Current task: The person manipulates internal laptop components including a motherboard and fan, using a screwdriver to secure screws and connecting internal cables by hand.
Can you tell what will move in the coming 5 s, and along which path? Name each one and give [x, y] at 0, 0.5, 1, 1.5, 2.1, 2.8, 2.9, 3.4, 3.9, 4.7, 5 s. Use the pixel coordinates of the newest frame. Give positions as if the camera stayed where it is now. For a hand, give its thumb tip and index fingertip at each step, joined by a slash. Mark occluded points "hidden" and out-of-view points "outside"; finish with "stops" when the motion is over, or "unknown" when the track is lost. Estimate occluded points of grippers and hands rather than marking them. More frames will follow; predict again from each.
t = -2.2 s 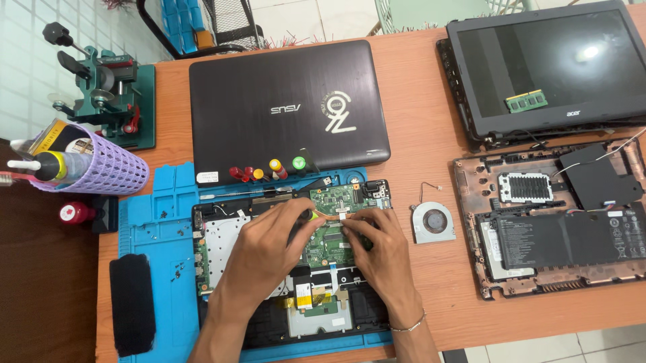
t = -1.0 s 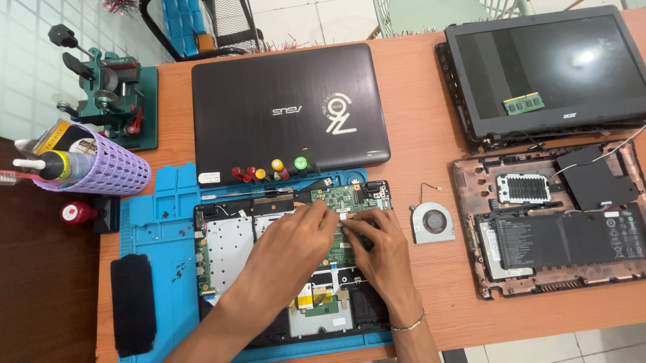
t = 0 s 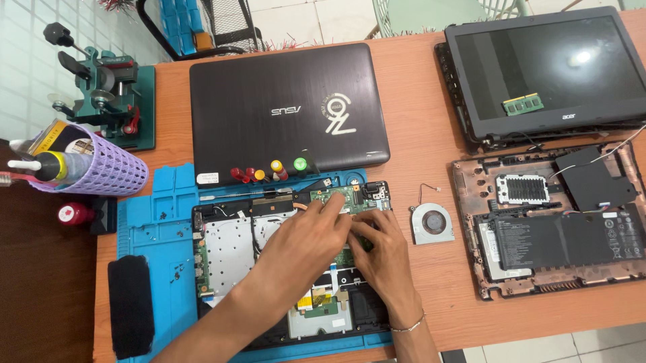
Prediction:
lime-green precision screwdriver: hidden hidden hidden hidden [312, 220] [293, 228] [291, 229] [256, 238] [152, 286] [101, 299] [106, 289]
left hand: [317, 239]/[330, 223] [317, 239]/[326, 226] [318, 242]/[328, 226] [307, 240]/[317, 226] [298, 242]/[312, 224] [284, 241]/[294, 224] [293, 239]/[291, 230] [263, 248]/[251, 242] [151, 291]/[147, 281] [106, 296]/[103, 291] [116, 285]/[105, 279]
right hand: [349, 236]/[349, 225] [348, 237]/[346, 225] [349, 238]/[345, 225] [348, 236]/[344, 223] [346, 235]/[345, 224] [337, 234]/[339, 227] [337, 234]/[339, 227] [321, 239]/[325, 233] [230, 259]/[230, 252] [192, 263]/[189, 259] [198, 255]/[195, 243]

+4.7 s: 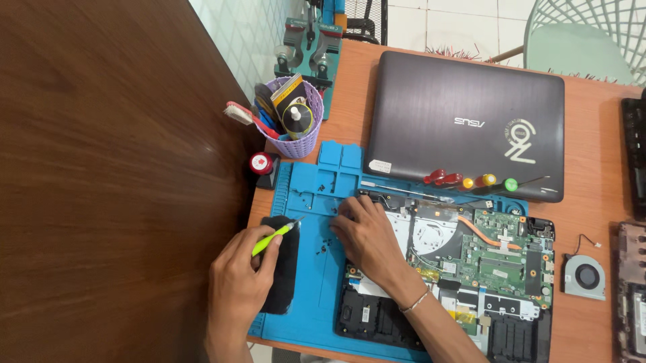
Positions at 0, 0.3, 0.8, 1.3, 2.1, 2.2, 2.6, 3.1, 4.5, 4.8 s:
lime-green precision screwdriver: [272, 238] [276, 230] [301, 212] [316, 214] [327, 226] [333, 226] [375, 229] [437, 233] [494, 245] [494, 244]
tiny black screw: hidden hidden hidden [345, 208] [369, 223] [378, 224] [419, 236] [471, 243] [511, 254] [511, 254]
left hand: [278, 236]/[272, 230] [285, 229]/[276, 220] [302, 215]/[296, 207] [319, 218]/[312, 208] [327, 224]/[325, 218] [333, 223]/[331, 218] [378, 227]/[375, 221] [442, 232]/[437, 222] [501, 252]/[497, 241] [502, 253]/[498, 242]
right hand: [336, 232]/[335, 227] [347, 226]/[347, 215] [343, 231]/[351, 206] [346, 232]/[354, 201] [370, 230]/[372, 224] [380, 231]/[379, 224] [417, 244]/[415, 235] [462, 251]/[466, 237] [500, 257]/[505, 242] [501, 257]/[506, 242]

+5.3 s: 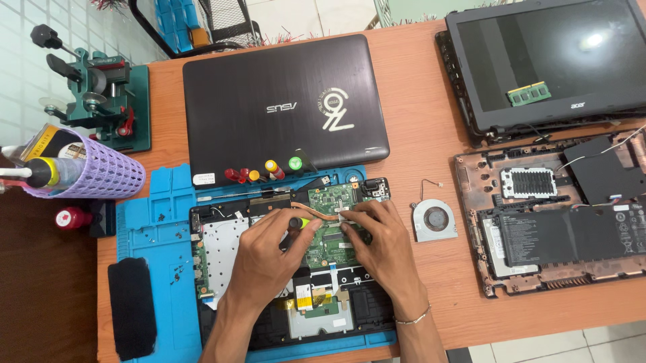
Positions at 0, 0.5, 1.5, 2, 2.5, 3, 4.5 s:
left hand: [316, 227]/[310, 220] [317, 230]/[312, 220] [306, 247]/[327, 223] [306, 247]/[328, 222] [310, 243]/[320, 228] [305, 241]/[319, 223] [299, 243]/[310, 224]

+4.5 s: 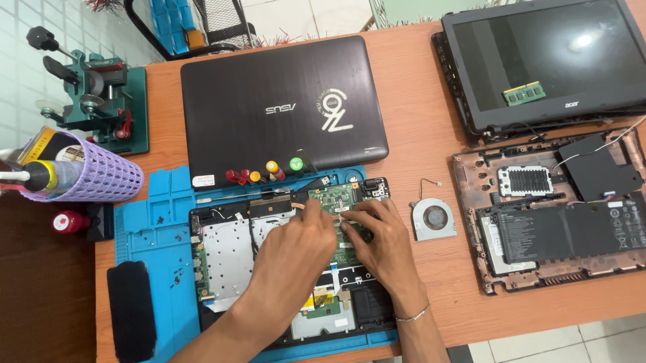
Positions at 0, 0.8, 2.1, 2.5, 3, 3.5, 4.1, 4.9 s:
left hand: [299, 244]/[310, 224] [307, 244]/[315, 230] [302, 242]/[312, 228] [300, 238]/[312, 225] [317, 214]/[324, 203] [317, 214]/[327, 200] [327, 211]/[335, 196] [334, 206]/[326, 196]

